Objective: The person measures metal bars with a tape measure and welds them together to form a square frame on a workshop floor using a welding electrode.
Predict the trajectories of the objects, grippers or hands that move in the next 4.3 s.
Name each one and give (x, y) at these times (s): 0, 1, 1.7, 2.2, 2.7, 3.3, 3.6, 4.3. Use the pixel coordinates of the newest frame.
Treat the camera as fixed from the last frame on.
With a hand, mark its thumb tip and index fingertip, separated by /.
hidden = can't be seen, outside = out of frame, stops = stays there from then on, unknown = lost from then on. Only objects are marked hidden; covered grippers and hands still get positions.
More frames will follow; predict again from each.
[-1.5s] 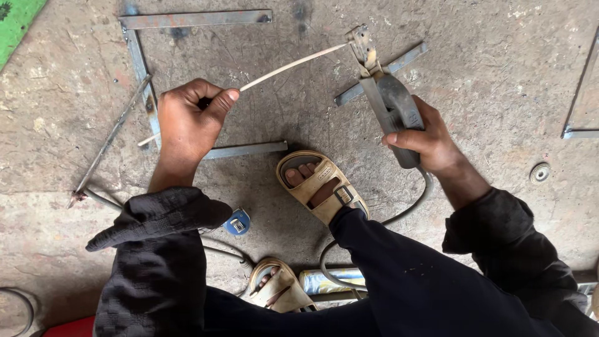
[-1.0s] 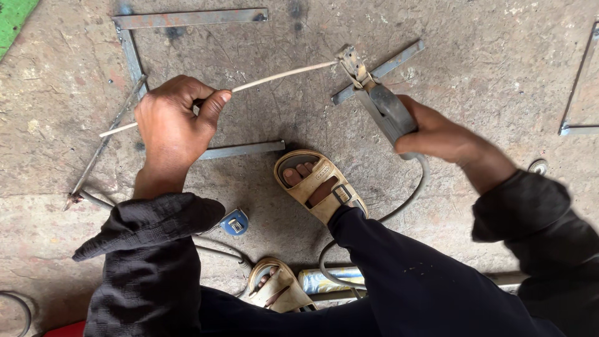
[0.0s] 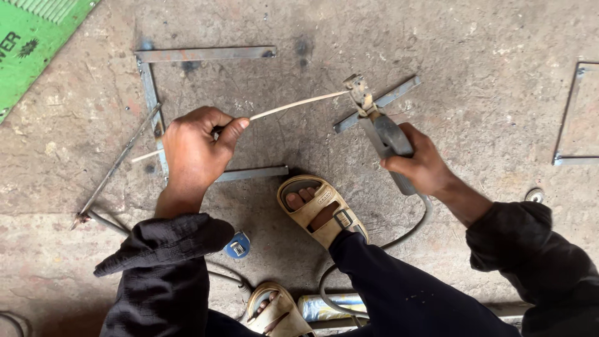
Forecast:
welding electrode holder: (384, 135) (387, 145) (299, 186) (292, 197) (274, 204) (283, 197) (299, 192) (348, 199)
welding electrode rod: (241, 121) (250, 133) (190, 153) (183, 180) (169, 191) (189, 178) (211, 171) (240, 174)
left hand: (247, 122)/(233, 128) (239, 142)/(225, 145) (256, 192)/(241, 170) (255, 198)/(238, 174) (255, 196)/(236, 174) (252, 186)/(239, 171) (252, 191)/(239, 172) (263, 174)/(255, 166)
right hand: (385, 165)/(386, 142) (385, 167)/(385, 144) (308, 221)/(302, 171) (303, 232)/(292, 180) (289, 238)/(272, 190) (294, 230)/(283, 182) (309, 223)/(298, 178) (351, 231)/(336, 191)

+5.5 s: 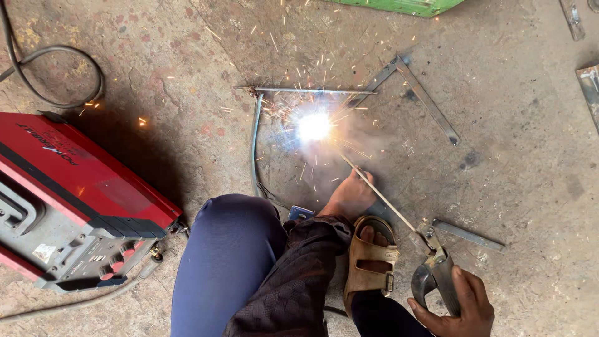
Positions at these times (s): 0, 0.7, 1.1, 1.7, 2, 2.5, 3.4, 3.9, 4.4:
welding electrode holder: (438, 273) (433, 270) (532, 270) (518, 305) (530, 304) (518, 315) stops
welding electrode rod: (374, 190) (392, 182) (525, 144) outside outside (586, 246) stops
flat steel bar: (469, 235) (469, 235) (469, 235) (469, 235) (469, 235) (483, 243) (432, 179) (414, 186) (400, 197)
right hand: (413, 299)/(451, 267) (409, 297)/(445, 267) (495, 283)/(546, 284) (539, 313)/(528, 307) (516, 293)/(531, 295) (473, 236)/(468, 245) (426, 190)/(461, 188) (415, 181)/(437, 173) (416, 182)/(419, 187)

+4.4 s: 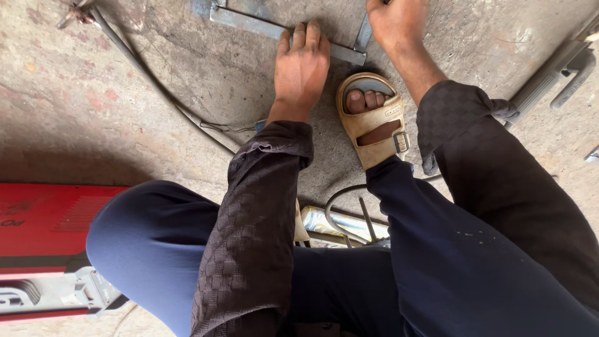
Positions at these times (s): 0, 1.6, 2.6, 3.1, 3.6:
flat steel bar: (364, 30) outside hidden hidden hidden

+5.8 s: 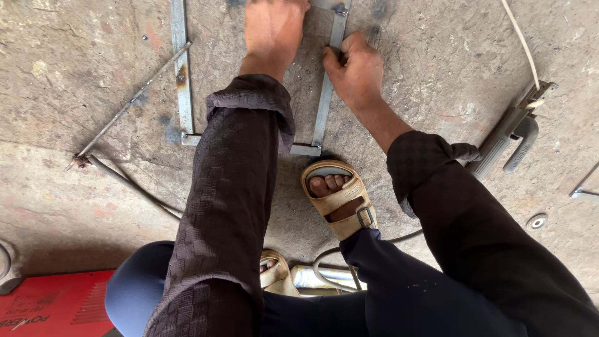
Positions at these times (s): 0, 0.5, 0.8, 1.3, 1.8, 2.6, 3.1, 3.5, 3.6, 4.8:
flat steel bar: (329, 77) (331, 76) (307, 70) stops
blue tape measure: hidden hidden (254, 217) (249, 218) (216, 200) (210, 184) (225, 182) (211, 187) (216, 187) (206, 178)
right hand: (327, 49)/(343, 54) (328, 49)/(344, 53) (320, 118)/(326, 107) (275, 223)/(252, 222) (238, 172)/(225, 149) (216, 167)/(203, 160) (216, 161)/(203, 148) outside/(239, 6) outside (239, 132)/(222, 101)

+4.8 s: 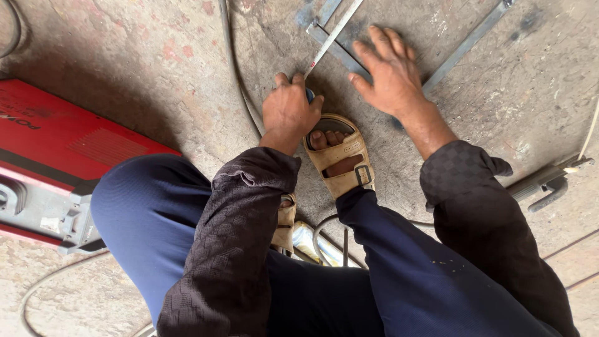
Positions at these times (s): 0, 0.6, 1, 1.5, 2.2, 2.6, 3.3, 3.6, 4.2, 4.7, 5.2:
blue tape measure: (308, 95) (309, 97) (320, 109) (390, 156) (362, 169) (370, 173) stops
left hand: (320, 100)/(295, 80) (320, 100)/(296, 80) (332, 113)/(310, 95) (401, 159)/(386, 146) (380, 136)/(372, 130) (368, 135)/(383, 103) (360, 133)/(381, 105) (359, 132)/(380, 104) (360, 133)/(380, 105) (360, 133)/(381, 105) (362, 129)/(380, 105)
right hand: (351, 78)/(359, 41) (342, 84)/(340, 56) (360, 86)/(370, 60) (399, 141)/(388, 139) (380, 148)/(370, 149) (381, 151)/(371, 154) stops

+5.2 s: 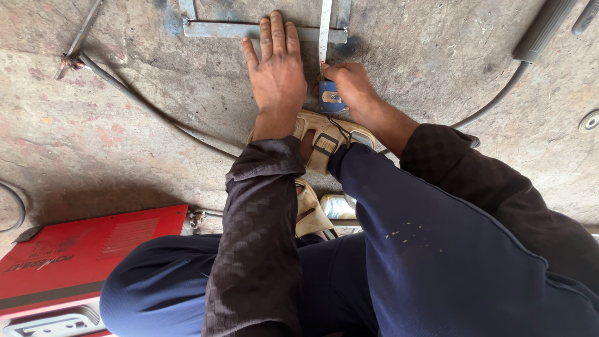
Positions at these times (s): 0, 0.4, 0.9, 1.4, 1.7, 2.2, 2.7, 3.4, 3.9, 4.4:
blue tape measure: (330, 96) (330, 98) (329, 99) (385, 37) hidden hidden hidden (366, 29) stops
left hand: (289, 59)/(285, 22) (298, 41)/(285, 21) (297, 40)/(285, 20) (302, 42)/(288, 19) (307, 43)/(294, 22) (303, 43)/(289, 24) (302, 44)/(288, 23) (307, 47)/(294, 27) (303, 48)/(295, 29) (297, 45)/(290, 28)
right hand: (323, 66)/(322, 76) (324, 69)/(320, 79) (323, 67)/(320, 80) outside/(379, 9) outside (333, 1)/outside (336, 3)/outside outside/(348, 0) outside outside/(352, 5)

